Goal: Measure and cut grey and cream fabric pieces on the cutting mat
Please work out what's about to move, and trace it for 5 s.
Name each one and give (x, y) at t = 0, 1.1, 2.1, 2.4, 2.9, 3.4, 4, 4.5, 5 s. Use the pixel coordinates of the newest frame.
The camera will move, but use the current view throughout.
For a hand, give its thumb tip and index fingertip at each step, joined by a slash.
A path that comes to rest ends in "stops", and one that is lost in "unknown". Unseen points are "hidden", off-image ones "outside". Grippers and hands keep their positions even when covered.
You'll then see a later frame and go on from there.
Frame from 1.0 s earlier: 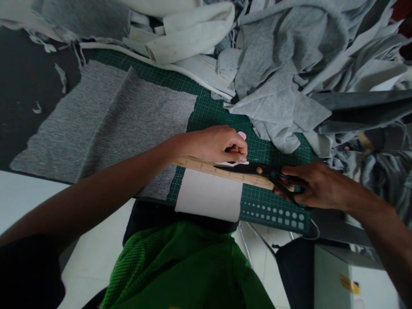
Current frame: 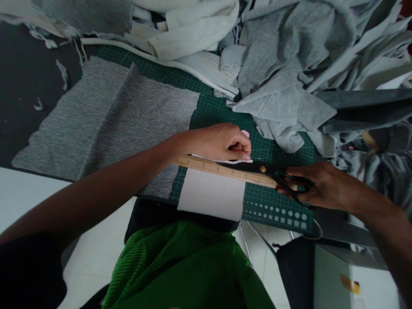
black tailor scissors: (269, 172) (270, 171) (262, 170) (262, 170) (263, 170) (265, 170) (260, 169) (255, 167) (256, 166)
left hand: (248, 160)/(241, 165) (249, 160)/(241, 164) (250, 160)/(242, 164) (251, 159)/(243, 164) (252, 158)/(245, 162) (252, 157)/(245, 160) (253, 154)/(248, 158) (255, 153)/(248, 159) (256, 151)/(247, 156)
right hand: (291, 188)/(292, 189) (290, 188)/(289, 191) (272, 191)/(277, 187) (271, 190)/(279, 187) (275, 187)/(278, 187) (274, 193)/(276, 185) unknown

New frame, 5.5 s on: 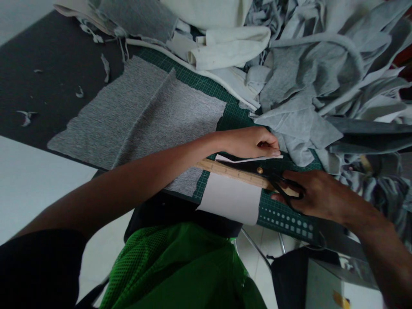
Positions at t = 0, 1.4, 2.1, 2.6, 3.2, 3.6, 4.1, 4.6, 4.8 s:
black tailor scissors: (265, 173) (265, 172) (259, 172) (258, 171) (259, 171) (255, 171) (256, 169) (276, 165) (289, 167)
thin cream fabric offcut: (248, 160) (251, 159) (250, 158) (250, 157) (251, 156) (252, 156) (255, 155) (265, 124) (248, 101)
left hand: (282, 159)/(271, 161) (284, 157)/(270, 160) (286, 156)/(273, 159) (286, 156)/(273, 158) (286, 156)/(272, 158) (287, 155)/(274, 158) (285, 154)/(273, 158) (286, 91)/(278, 110) (289, 59)/(269, 85)
right hand: (274, 194)/(284, 193) (281, 187)/(277, 187) (270, 190)/(279, 191) (269, 190)/(278, 191) (273, 189)/(278, 192) (264, 190)/(273, 191) (273, 186)/(275, 189) (286, 187)/(297, 191) (306, 189)/(306, 190)

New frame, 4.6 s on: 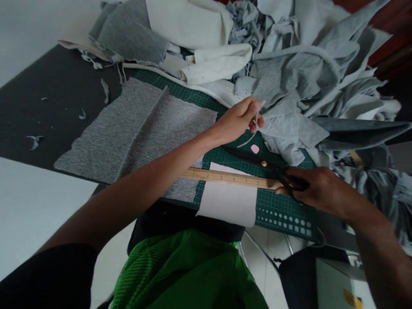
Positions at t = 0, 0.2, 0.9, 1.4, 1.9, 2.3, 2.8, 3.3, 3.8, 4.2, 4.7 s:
black tailor scissors: (269, 167) (282, 167) (292, 171) (295, 171) (306, 168) (311, 169) (299, 156) (284, 142) (241, 126) (259, 117) (318, 110)
wooden ruler: (233, 179) (233, 179) (255, 180) (257, 166) (258, 156) (264, 155) (230, 80) (201, 107) (215, 91) (219, 105) (223, 111)
thin cream fabric offcut: (255, 129) (237, 109) (217, 113) stops
left hand: (268, 100)/(264, 116) (266, 74)/(254, 94) (217, 182)/(222, 178) (221, 159)/(226, 155) (222, 147)/(224, 149) (222, 141)/(228, 144) (184, 110)/(178, 117) (191, 133)/(187, 126) (191, 133)/(189, 151) (197, 139)/(189, 156) (199, 143)/(189, 157)
right hand: (281, 187)/(291, 190) (300, 187)/(300, 189) (308, 189)/(306, 186) (300, 189)/(302, 186) (306, 189)/(309, 185) (307, 186)/(310, 184) unknown

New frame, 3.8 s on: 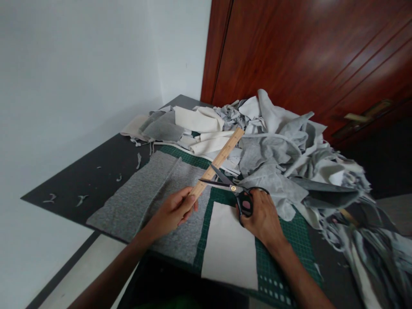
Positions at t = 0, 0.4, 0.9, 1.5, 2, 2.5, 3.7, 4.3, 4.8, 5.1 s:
black tailor scissors: (235, 189) (247, 182) (292, 175) (325, 183) (301, 192) (312, 212) stops
wooden ruler: (215, 167) (218, 176) (224, 179) (220, 172) (207, 161) (197, 164) (177, 169) (175, 183) stops
folded off-white fabric band: (226, 163) (226, 163) (226, 163) (226, 163) (226, 163) (226, 163) (258, 174) (320, 179) (411, 210) (411, 210)
left hand: (198, 197)/(195, 209) (202, 202)/(195, 214) (203, 204)/(195, 215) (201, 201)/(193, 209) (191, 190)/(189, 197) (189, 191)/(187, 185) (191, 194)/(198, 175) (216, 177)/(225, 167) (220, 183)/(236, 178) (220, 185)/(235, 179)
right hand: (243, 207)/(244, 198) (250, 199)/(256, 192) (284, 194)/(296, 186) (308, 192)/(310, 200) (299, 206)/(299, 206) (256, 194)/(248, 189) (285, 176)/(283, 169) (324, 187)/(338, 181) (251, 181)/(243, 175) (242, 181)/(240, 169)

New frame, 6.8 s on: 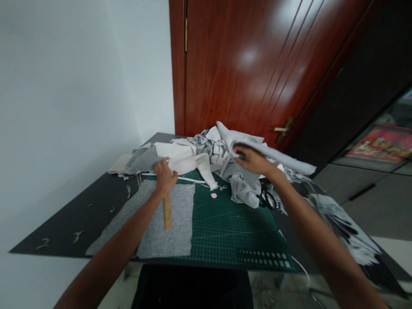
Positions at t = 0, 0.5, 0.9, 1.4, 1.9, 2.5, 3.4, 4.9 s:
long grey fabric panel: (267, 153) (229, 197) (234, 211) (224, 183) (227, 230) (223, 230) (226, 225) (221, 235)
left hand: (177, 169)/(172, 158) (214, 212)/(221, 200) (209, 197)/(197, 198) (199, 176)/(199, 164) (197, 250)/(198, 253) (166, 242)/(171, 248) (192, 227)/(195, 223) (190, 262)/(207, 261)
right hand: (236, 160)/(233, 159) (221, 212)/(214, 214) (240, 199)/(236, 198) (284, 177)/(284, 175) (291, 278)/(280, 270) (288, 271)/(278, 267) (285, 254)/(277, 251) (244, 276)/(235, 268)

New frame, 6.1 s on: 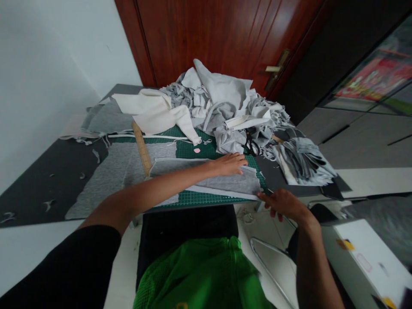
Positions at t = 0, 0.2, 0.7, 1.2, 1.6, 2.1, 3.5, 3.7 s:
long grey fabric panel: (209, 182) (209, 179) (249, 101) (261, 89) (217, 169) (207, 171) (181, 145) (180, 163)
left hand: (241, 172)/(246, 167) (241, 157)/(246, 161) (276, 48)/(256, 57) (223, 105)/(219, 108) (188, 200)/(197, 202) (175, 181)/(177, 187) (169, 98)/(155, 89) (171, 134)/(166, 124)
right hand: (256, 192)/(267, 212) (255, 194)/(265, 209) (320, 77)/(309, 91) (319, 123)/(308, 130) (254, 183)/(253, 188) (232, 180)/(241, 168) unknown

